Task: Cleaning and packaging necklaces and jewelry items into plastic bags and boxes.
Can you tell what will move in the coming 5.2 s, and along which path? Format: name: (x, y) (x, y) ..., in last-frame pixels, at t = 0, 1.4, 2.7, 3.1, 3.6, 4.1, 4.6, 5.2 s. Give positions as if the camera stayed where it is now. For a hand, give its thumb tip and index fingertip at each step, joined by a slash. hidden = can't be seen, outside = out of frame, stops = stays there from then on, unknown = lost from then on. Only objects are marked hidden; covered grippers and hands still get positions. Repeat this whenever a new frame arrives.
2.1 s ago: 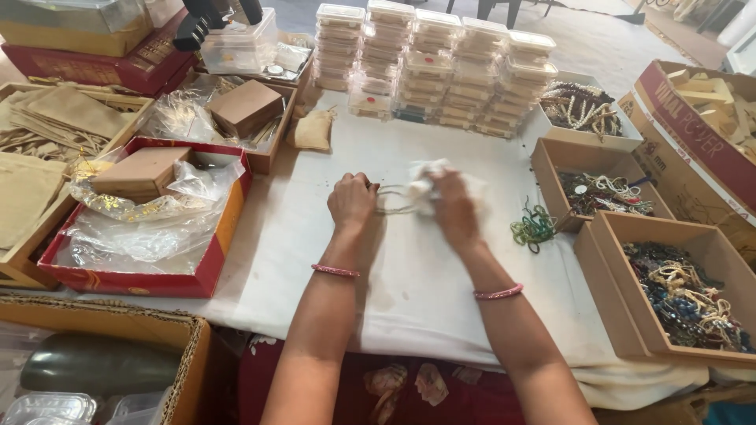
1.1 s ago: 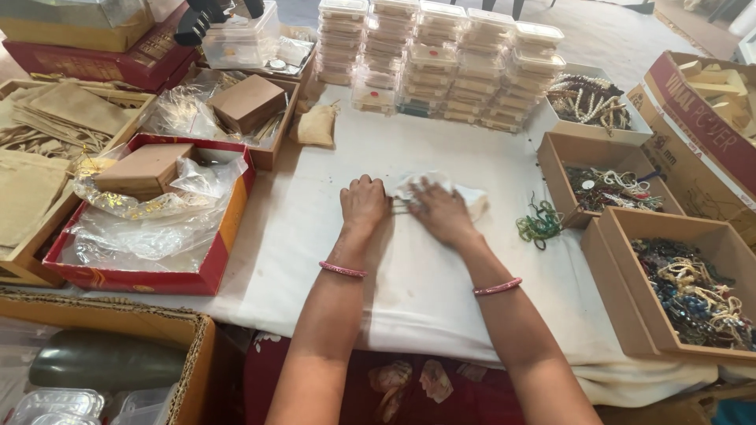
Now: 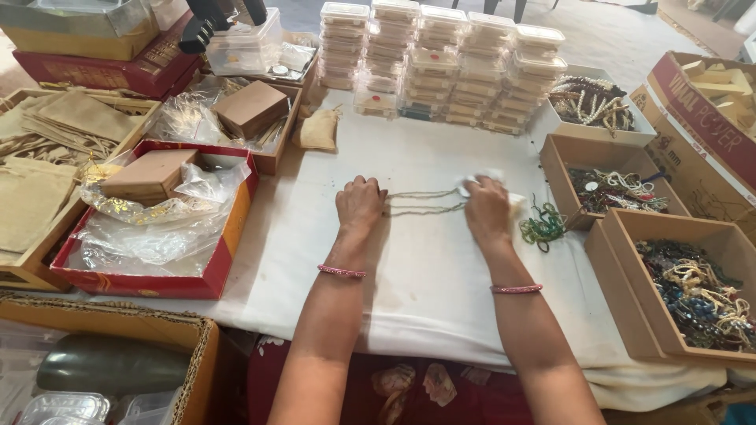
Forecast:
thin pale green beaded necklace: (425, 202) (425, 199) (412, 197) (423, 195) (406, 187) (425, 195) (396, 192) (434, 198)
white cleaning cloth: (491, 189) (501, 195) (466, 181) (509, 188) (509, 188) (494, 182) (422, 186) (396, 196)
left hand: (382, 196)/(374, 191) (382, 199)/(376, 196) (377, 205)/(371, 196) (394, 184)/(393, 178) (365, 167)/(365, 162) (375, 194)/(379, 192) (367, 190)/(372, 190) (375, 188)/(371, 190)
right hand: (471, 194)/(462, 185) (467, 188)/(475, 200) (432, 192)/(444, 178) (448, 187)/(462, 152) (448, 201)/(449, 194) (476, 185)/(488, 163) (417, 203)/(410, 187) (405, 206)/(390, 191)

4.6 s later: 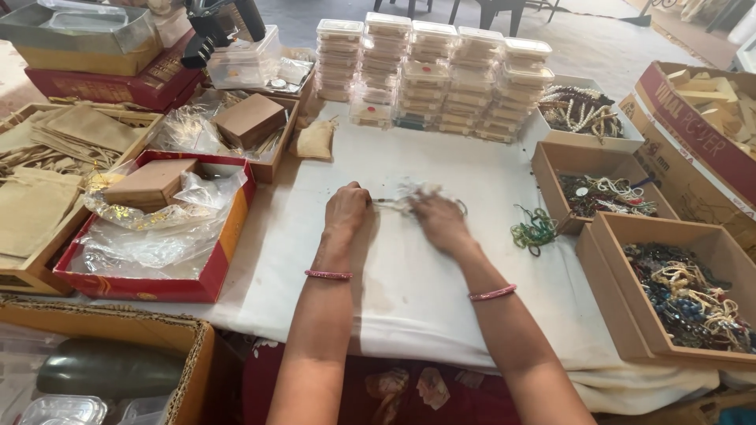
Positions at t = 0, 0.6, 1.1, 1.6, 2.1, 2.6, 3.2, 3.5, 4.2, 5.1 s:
thin pale green beaded necklace: (395, 203) (433, 208) (418, 205) (410, 206) (425, 210) (413, 215) (411, 219) (411, 216) (424, 203) (422, 206)
white cleaning cloth: (419, 197) (393, 207) (467, 192) (444, 195) (496, 197) (496, 197) (496, 197) (496, 197) (496, 197) (487, 187)
left hand: (366, 201)/(370, 201) (373, 200)/(369, 201) (376, 204)/(368, 199) (376, 206)/(362, 198) (404, 203)/(403, 197) (405, 199)/(410, 194) (403, 200)/(412, 182) (398, 201)/(410, 184) (377, 174)/(381, 185) (382, 190)/(375, 199)
right hand: (416, 213)/(408, 198) (403, 217)/(388, 202) (466, 206)/(464, 200) (452, 207)/(445, 201) (416, 211)/(419, 182) (423, 199)/(422, 197) (415, 203)/(420, 188) (411, 212)/(414, 186) (467, 179)/(462, 198) (478, 183)/(486, 182)

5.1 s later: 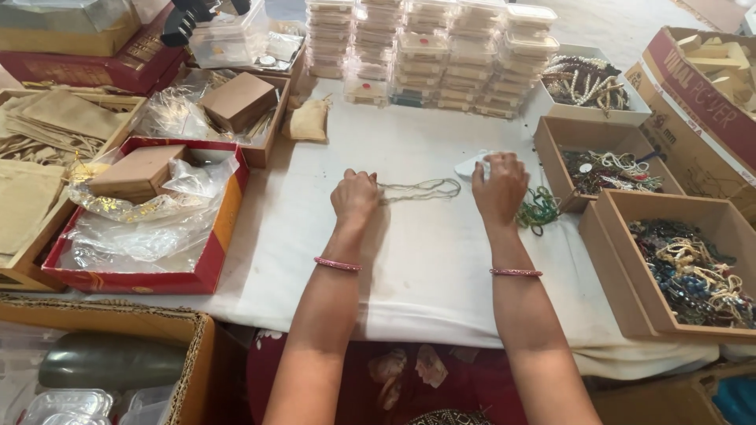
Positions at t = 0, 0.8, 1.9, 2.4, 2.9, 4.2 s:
thin pale green beaded necklace: (418, 190) (406, 191) (406, 191) (406, 191) (406, 191) (403, 198)
white cleaning cloth: (484, 169) (476, 169) (476, 169) (476, 169) (484, 171) (443, 184)
left hand: (376, 175)/(369, 184) (289, 375)/(305, 348) unknown
right hand: (475, 165)/(483, 164) (462, 188)/(472, 174) (466, 185)/(476, 172) (467, 185)/(478, 171) (466, 186)/(484, 169) (439, 197)/(424, 178)

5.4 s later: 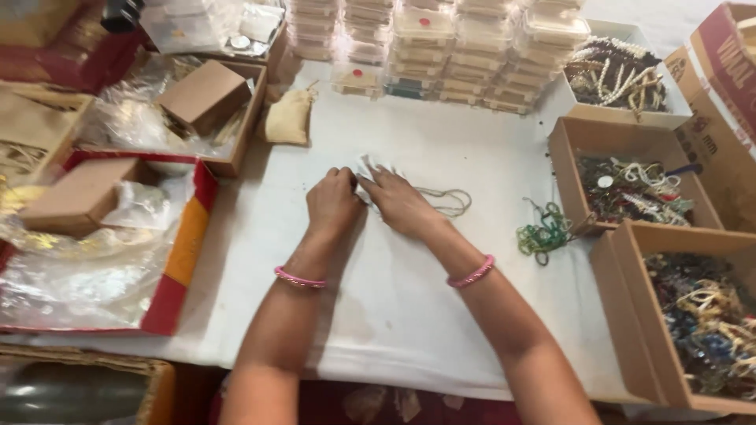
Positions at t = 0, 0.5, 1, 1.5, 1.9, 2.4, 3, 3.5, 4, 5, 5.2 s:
thin pale green beaded necklace: (435, 199) (395, 191) (387, 187) (425, 187) (404, 184) (401, 183) (392, 183) (419, 180) (400, 183) (381, 183) (393, 182)
white cleaning cloth: (378, 177) (460, 165) (427, 170) (378, 178) (476, 157) (458, 170) (433, 173) (365, 174) (442, 138) (408, 171) (449, 164)
left hand: (361, 188)/(353, 183) (351, 179)/(341, 177) (351, 182)/(343, 179) (353, 183)/(346, 178) (350, 179)/(344, 177) (351, 180)/(345, 177) (352, 180)/(346, 176) (356, 187)/(344, 178) (358, 190)/(344, 179) (340, 173)/(334, 173) (341, 174)/(335, 171)
right hand: (387, 190)/(365, 168) (447, 184)/(436, 160) (434, 198)/(417, 167) (398, 202)/(370, 176) (467, 175)/(461, 155) (454, 179)/(446, 180) (437, 183)/(426, 176) (373, 193)/(360, 175) (436, 165)/(435, 151) (406, 182)/(407, 180) (436, 173)/(439, 169)

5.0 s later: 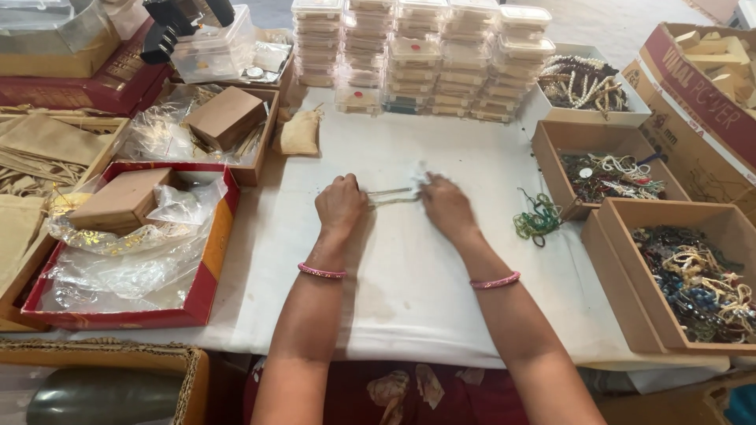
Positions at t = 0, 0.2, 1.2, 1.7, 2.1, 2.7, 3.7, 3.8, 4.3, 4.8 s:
white cleaning cloth: (425, 179) (461, 172) (419, 180) (495, 186) stops
left hand: (361, 189)/(354, 189) (362, 189)/(355, 187) (369, 193)/(359, 186) (384, 178)/(378, 180) (393, 176)/(391, 183) (393, 178)/(399, 185) (400, 189)/(402, 193) (399, 182)/(405, 188) (389, 191)/(394, 170) (401, 179)/(406, 185)
right hand: (421, 192)/(421, 192) (447, 184)/(449, 181) (416, 191)/(413, 184) (431, 187)/(439, 150) (419, 175)/(421, 170) (399, 192)/(406, 185) (415, 177)/(424, 176) (415, 177)/(423, 179) (397, 205)/(394, 197) (406, 191)/(413, 185)

